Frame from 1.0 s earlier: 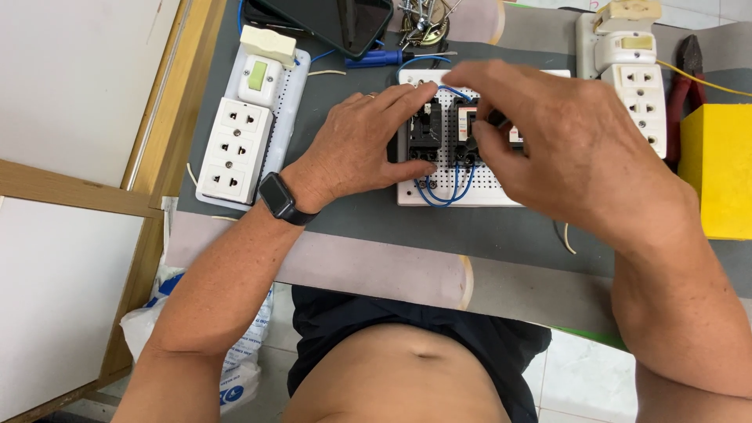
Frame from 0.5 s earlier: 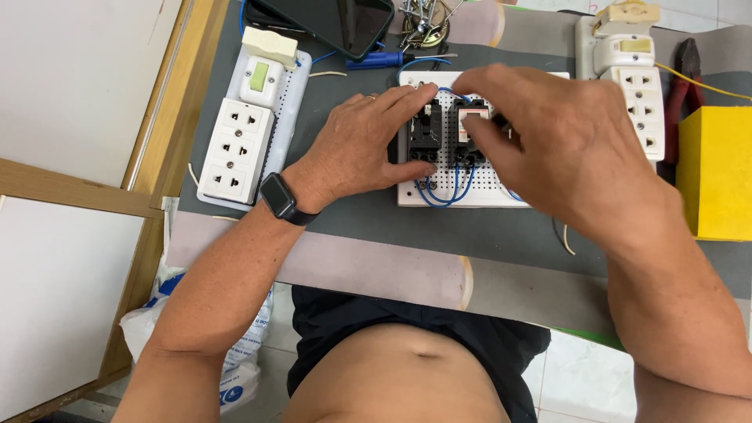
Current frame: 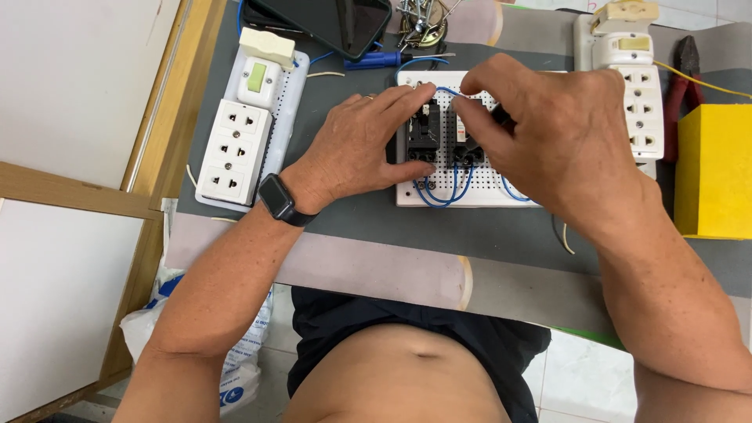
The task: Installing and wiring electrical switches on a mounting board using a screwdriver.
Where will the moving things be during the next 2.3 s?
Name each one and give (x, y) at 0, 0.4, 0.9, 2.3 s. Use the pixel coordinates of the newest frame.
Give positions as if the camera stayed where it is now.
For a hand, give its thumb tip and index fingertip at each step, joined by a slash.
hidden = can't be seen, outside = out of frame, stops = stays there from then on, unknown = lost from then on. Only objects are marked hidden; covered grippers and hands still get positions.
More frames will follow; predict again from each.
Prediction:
right hand: (470, 96)/(476, 88) (473, 95)/(475, 80) (478, 104)/(463, 79) (472, 109)/(467, 81)

